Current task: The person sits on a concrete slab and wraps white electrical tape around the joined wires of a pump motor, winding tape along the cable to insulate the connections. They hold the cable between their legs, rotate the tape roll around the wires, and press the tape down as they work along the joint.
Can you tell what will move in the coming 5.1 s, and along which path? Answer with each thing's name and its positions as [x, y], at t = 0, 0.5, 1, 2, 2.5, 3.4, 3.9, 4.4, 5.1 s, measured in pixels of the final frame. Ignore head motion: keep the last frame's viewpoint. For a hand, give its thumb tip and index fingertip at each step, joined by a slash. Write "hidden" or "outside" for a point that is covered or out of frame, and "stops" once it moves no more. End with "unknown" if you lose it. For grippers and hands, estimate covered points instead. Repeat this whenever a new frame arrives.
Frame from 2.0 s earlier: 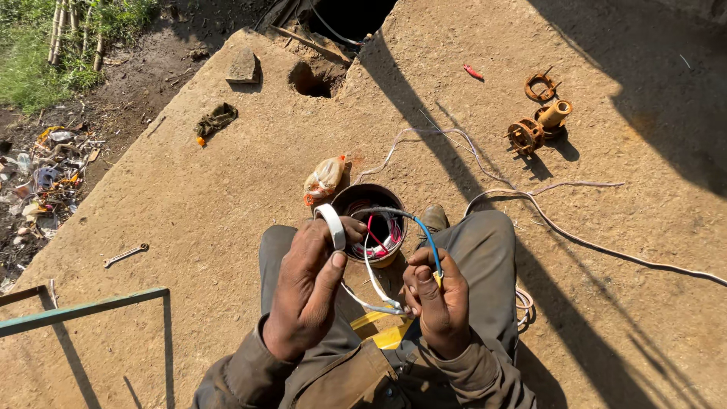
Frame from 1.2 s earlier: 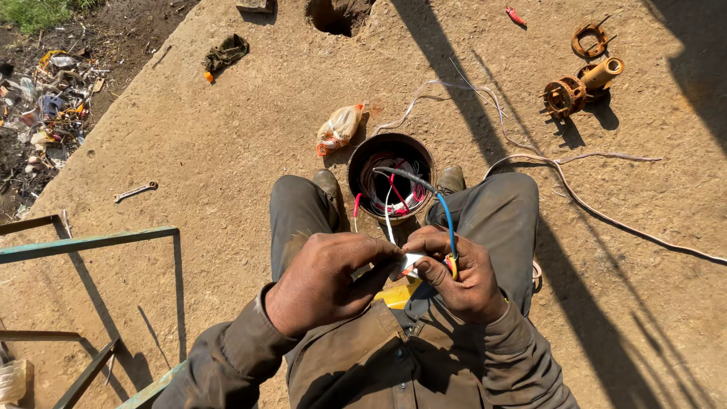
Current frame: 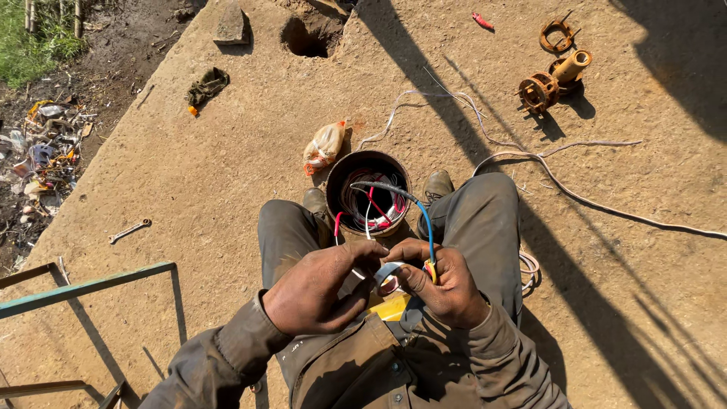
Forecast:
white electrical tape roll: [356, 276] [409, 238] [421, 230] [432, 233] [439, 244] [413, 234] [397, 143] [350, 142] [375, 143]
motor cable with joined wires: [403, 193] [413, 206] [412, 238] [417, 254] [418, 261] [426, 213] [412, 164] [349, 132] [371, 139]
left hand: [367, 292]/[378, 254] [382, 267]/[402, 241] [396, 273]/[411, 238] [403, 272]/[421, 234] [411, 282]/[407, 258] [424, 239]/[423, 213] [404, 164]/[392, 145] [361, 163]/[343, 137] [398, 200]/[386, 156]
right hand: [403, 271]/[388, 263] [433, 259]/[441, 238] [431, 258]/[419, 253] [438, 250]/[424, 248] [435, 272]/[428, 261] [434, 213]/[431, 205] [403, 171]/[398, 151] [357, 132]/[353, 134] [378, 146]/[370, 140]

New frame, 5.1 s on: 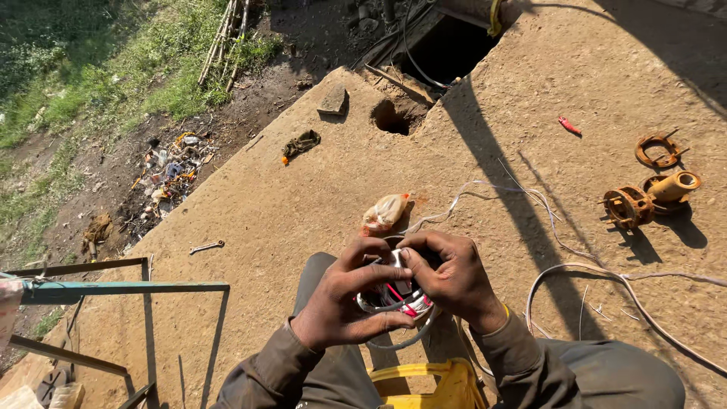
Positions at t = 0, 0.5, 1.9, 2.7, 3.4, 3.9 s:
white electrical tape roll: [396, 260] [379, 257] [379, 248] [376, 242] [386, 287] [386, 246]
motor cable with joined wires: [398, 252] [386, 278] [388, 260] [381, 264] [388, 269] [399, 266]
left hand: [406, 323]/[403, 277] [385, 281]/[368, 213] [390, 273]/[374, 231] [380, 268]/[357, 202] [392, 321]/[395, 278] [393, 266]/[382, 239]
right hand: [407, 257]/[401, 249] [396, 286]/[401, 271] [400, 261]/[395, 256] [398, 264]/[393, 256] [401, 264]/[396, 257] [399, 278]/[395, 267]

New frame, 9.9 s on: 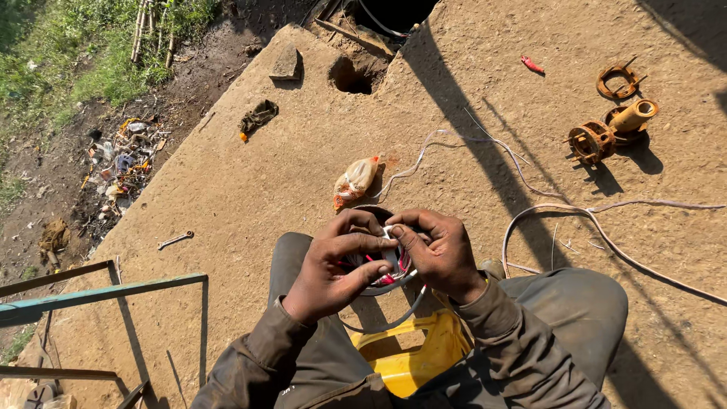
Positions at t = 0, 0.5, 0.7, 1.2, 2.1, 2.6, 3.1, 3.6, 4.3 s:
white electrical tape roll: [389, 252] [370, 216] [365, 238] [375, 224] [397, 249] [369, 236] [366, 263] [378, 223] [363, 233]
motor cable with joined wires: [390, 229] [391, 232] [383, 236] [377, 247] [402, 265] [377, 257] [391, 245] [385, 243] [370, 256]
left hand: [390, 271]/[389, 236] [376, 232]/[364, 204] [379, 260]/[380, 217] [381, 249]/[373, 204] [361, 278]/[386, 228] [366, 253]/[362, 218] [376, 282]/[375, 237] [379, 252]/[367, 202] [366, 253]/[358, 210]
right hand: [397, 232]/[390, 225] [387, 247]/[381, 231] [390, 244]/[383, 234] [389, 248]/[381, 237] [397, 250]/[387, 238] [392, 258]/[389, 253] [393, 248]/[386, 238] [398, 248]/[392, 239] [391, 256]/[384, 248]

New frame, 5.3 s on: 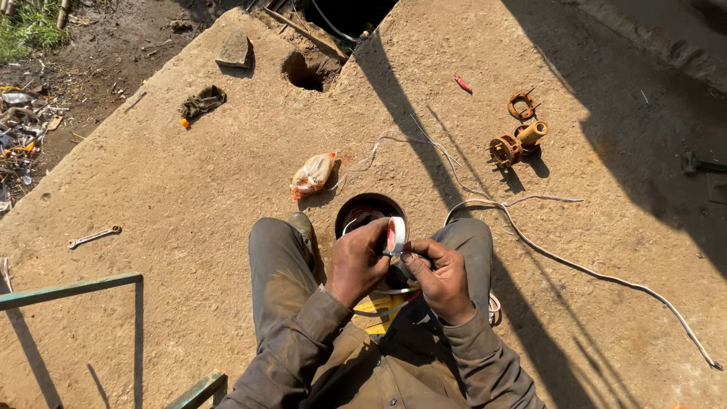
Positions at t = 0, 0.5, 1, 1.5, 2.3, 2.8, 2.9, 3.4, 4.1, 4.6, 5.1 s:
white electrical tape roll: [395, 235] [409, 259] [398, 228] [400, 249] [405, 266] [400, 232] [391, 232] [390, 262] [401, 238] [391, 237] [402, 225]
motor cable with joined wires: [398, 254] [411, 238] [408, 249] [407, 240] [422, 250] [413, 255] [409, 248] [393, 246] [399, 254] [409, 256] [404, 242]
left hand: [390, 251]/[392, 215] [408, 275]/[408, 238] [403, 245]/[398, 208] [402, 266]/[397, 204] [413, 282]/[417, 246] [405, 253]/[399, 218] [403, 255]/[402, 216] [397, 246]/[397, 209] [391, 254]/[396, 212] [404, 259]/[405, 235] [404, 251]/[396, 205]
right hand: [409, 258]/[402, 252] [418, 242]/[409, 238] [413, 248]/[404, 241] [413, 246]/[405, 240] [426, 252]/[418, 247] [416, 256]/[410, 252] [419, 252]/[412, 248] [409, 249]/[401, 245] [413, 258]/[409, 256] [414, 259]/[409, 252] [416, 245]/[411, 238]

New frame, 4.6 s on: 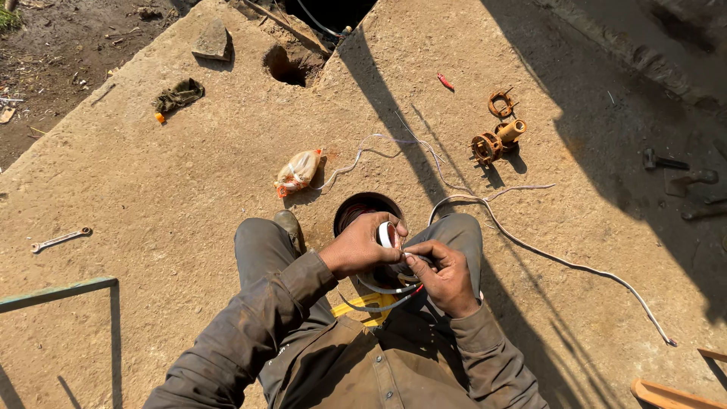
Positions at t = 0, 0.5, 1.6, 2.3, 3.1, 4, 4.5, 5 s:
white electrical tape roll: [387, 236] [397, 225] [396, 228] [402, 229] [404, 243] [389, 226] [392, 230] [383, 230]
motor cable with joined wires: [404, 254] [400, 241] [396, 245] [400, 246] [406, 233] [392, 240] [403, 245] [386, 250]
left hand: [401, 258]/[401, 235] [400, 250]/[392, 205] [398, 252]/[392, 192] [390, 241]/[386, 198] [400, 257]/[394, 223] [392, 247]/[385, 204] [406, 253]/[404, 220] [384, 248]/[382, 199]
right hand: [409, 257]/[405, 251] [411, 244]/[406, 237] [409, 251]/[402, 242] [415, 252]/[405, 245] [415, 243]/[411, 236] [404, 245]/[399, 239] [410, 254]/[404, 244] [398, 253]/[392, 245]

